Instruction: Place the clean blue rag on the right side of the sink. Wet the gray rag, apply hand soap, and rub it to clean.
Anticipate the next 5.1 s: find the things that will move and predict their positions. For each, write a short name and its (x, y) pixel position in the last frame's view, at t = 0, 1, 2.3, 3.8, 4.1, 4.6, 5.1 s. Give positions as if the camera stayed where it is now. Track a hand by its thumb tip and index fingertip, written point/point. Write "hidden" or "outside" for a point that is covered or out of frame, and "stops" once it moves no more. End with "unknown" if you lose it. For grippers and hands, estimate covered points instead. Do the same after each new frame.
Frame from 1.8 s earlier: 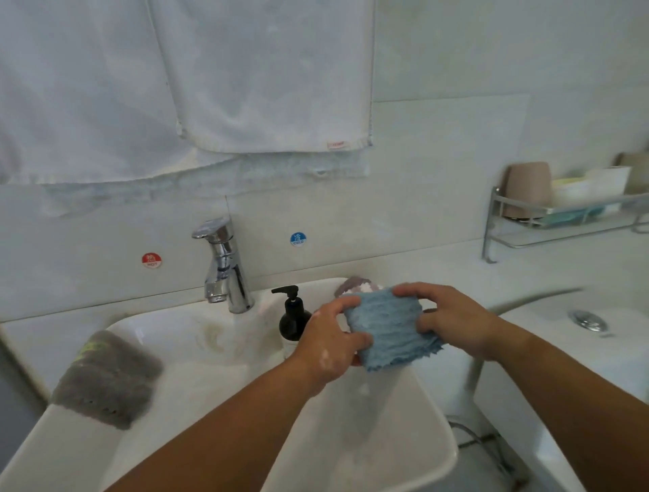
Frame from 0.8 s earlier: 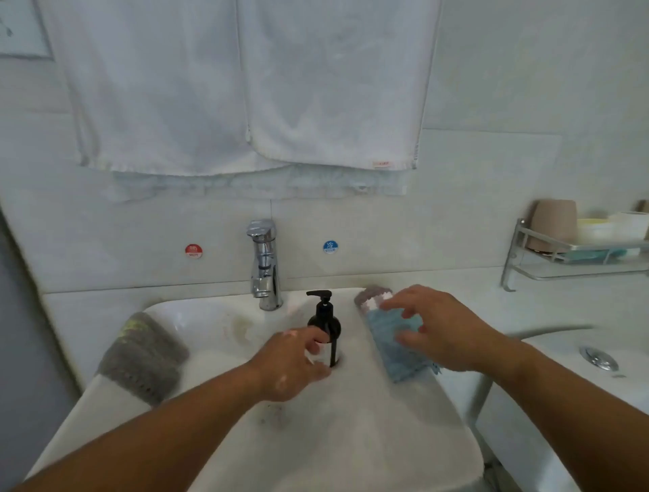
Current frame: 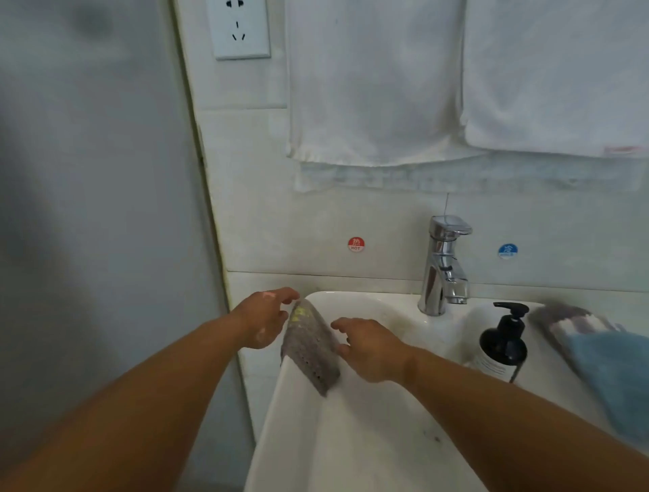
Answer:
gray rag: (309, 345) (292, 357) (447, 453) (435, 460) (435, 456) (431, 451) (430, 449)
left hand: (284, 308)/(297, 292) (286, 322)/(289, 322) (412, 433)/(406, 413) (400, 445)/(406, 405) (400, 443)/(404, 402) (398, 439)/(401, 400) (397, 434)/(399, 396)
right hand: (336, 342)/(331, 322) (330, 334)/(329, 336) (503, 410)/(488, 391) (455, 211)/(448, 211) stops

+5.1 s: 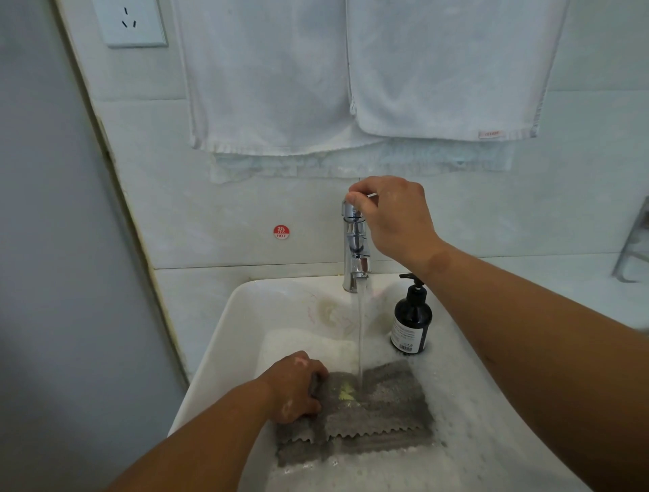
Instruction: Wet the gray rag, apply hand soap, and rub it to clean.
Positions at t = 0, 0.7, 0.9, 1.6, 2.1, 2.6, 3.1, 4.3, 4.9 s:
black soap pump bottle: (412, 319) (412, 319) (412, 319) (412, 319) (412, 327) (417, 366) (416, 398) (416, 411) (410, 326)
right hand: (352, 191)/(348, 194) (352, 192)/(349, 197) (353, 198)/(351, 197) (405, 314)/(429, 278) (395, 338)/(403, 313) (392, 377)/(383, 313) (396, 413)/(354, 326) (393, 430)/(344, 344) (386, 334)/(393, 287)

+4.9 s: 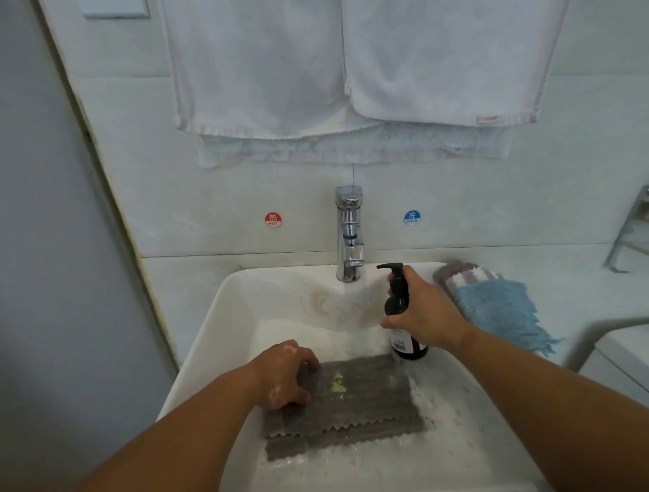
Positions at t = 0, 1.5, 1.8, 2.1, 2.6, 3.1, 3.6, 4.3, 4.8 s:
gray rag: (344, 405) (346, 408) (345, 410) (342, 415) (345, 390) (356, 328) (352, 322) (365, 340) (349, 329)
black soap pump bottle: (404, 315) (416, 305) stops
left hand: (312, 394)/(318, 362) (314, 397)/(319, 364) (315, 399)/(319, 362) (312, 418)/(309, 371) (310, 377)/(311, 373) (347, 288)/(352, 292) (339, 280)/(345, 282) (355, 288)/(363, 300) (335, 282)/(341, 292)
right hand: (379, 323)/(387, 277) (391, 358)/(406, 314) (374, 397)/(368, 352) (375, 405)/(366, 364) (381, 373)/(385, 367) (360, 288)/(353, 291) (359, 279)/(350, 295) (370, 283)/(362, 299) (352, 300)/(349, 313)

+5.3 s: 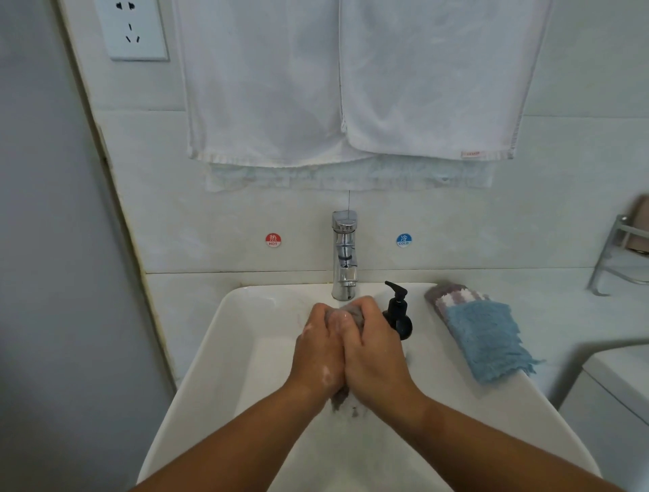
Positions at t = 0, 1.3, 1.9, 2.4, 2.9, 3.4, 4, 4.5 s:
gray rag: (343, 345) (357, 354) (342, 354) (352, 354) (362, 360) (360, 363) (351, 360) (364, 360)
left hand: (336, 304)/(341, 320) (344, 307)/(354, 322) (332, 308)/(345, 320) (344, 311)/(355, 327) (349, 311)/(359, 321) (351, 310)/(361, 322) (336, 308)/(346, 321) (357, 317)/(363, 331)
right hand: (349, 308)/(343, 312) (361, 305)/(355, 315) (345, 316)/(342, 328) (354, 302)/(349, 305) (366, 301)/(362, 304) (362, 314)/(356, 323) (354, 328)/(349, 335) (367, 307)/(362, 311)

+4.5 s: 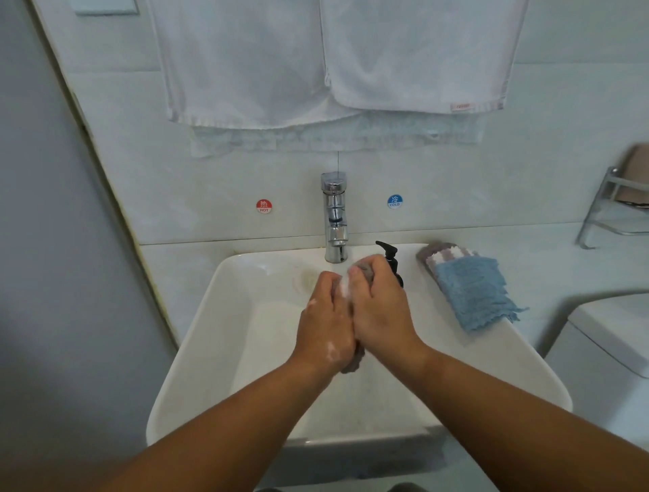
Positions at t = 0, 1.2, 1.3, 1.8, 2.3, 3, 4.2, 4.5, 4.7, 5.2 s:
gray rag: (354, 312) (347, 312) (356, 319) (345, 312) (344, 312) (355, 306) (355, 316) (340, 315) (343, 315) (335, 314)
left hand: (347, 273)/(352, 286) (336, 279)/(340, 291) (343, 278)/(349, 290) (329, 266)/(337, 278) (328, 265)/(333, 276) (338, 261)/(346, 269) (345, 271)/(351, 279) (329, 278)/(337, 291) (328, 267)/(335, 281) (319, 263)/(329, 275)
right hand: (356, 263)/(351, 267) (349, 263)/(343, 267) (359, 265)/(351, 271) (347, 282)/(338, 295) (349, 281)/(341, 289) (352, 276)/(345, 286) (361, 266)/(354, 273) (341, 269)/(338, 275) (347, 277)/(342, 287) (336, 286)/(331, 295)

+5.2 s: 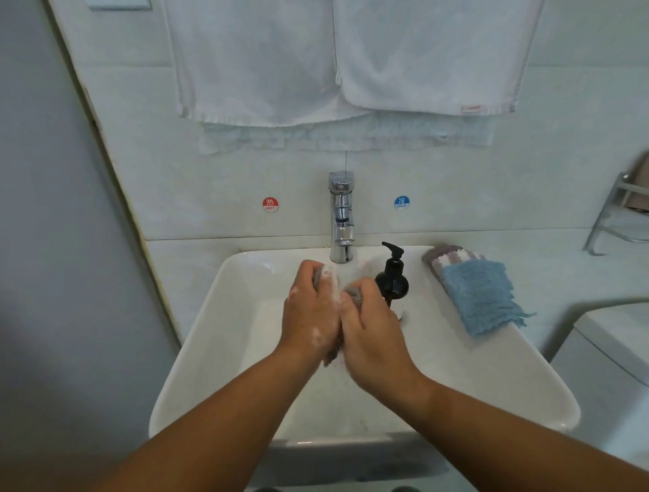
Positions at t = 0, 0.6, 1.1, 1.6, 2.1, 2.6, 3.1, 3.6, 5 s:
gray rag: (341, 314) (360, 317) (356, 319) (350, 315) (344, 308) (336, 322) (339, 331) (348, 309) (354, 301)
left hand: (326, 263)/(335, 274) (350, 281)/(359, 294) (339, 273)/(352, 288) (333, 266)/(342, 278) (318, 271)/(322, 283) (295, 292)/(299, 288) (330, 294)/(329, 294) (321, 297)/(326, 284) (338, 276)/(349, 286)
right hand: (342, 286)/(337, 295) (365, 260)/(358, 268) (362, 271)/(356, 282) (357, 280)/(349, 289) (370, 271)/(367, 277) (372, 304)/(366, 296) (347, 289)/(350, 287) (354, 291)/(354, 272) (357, 262)/(351, 268)

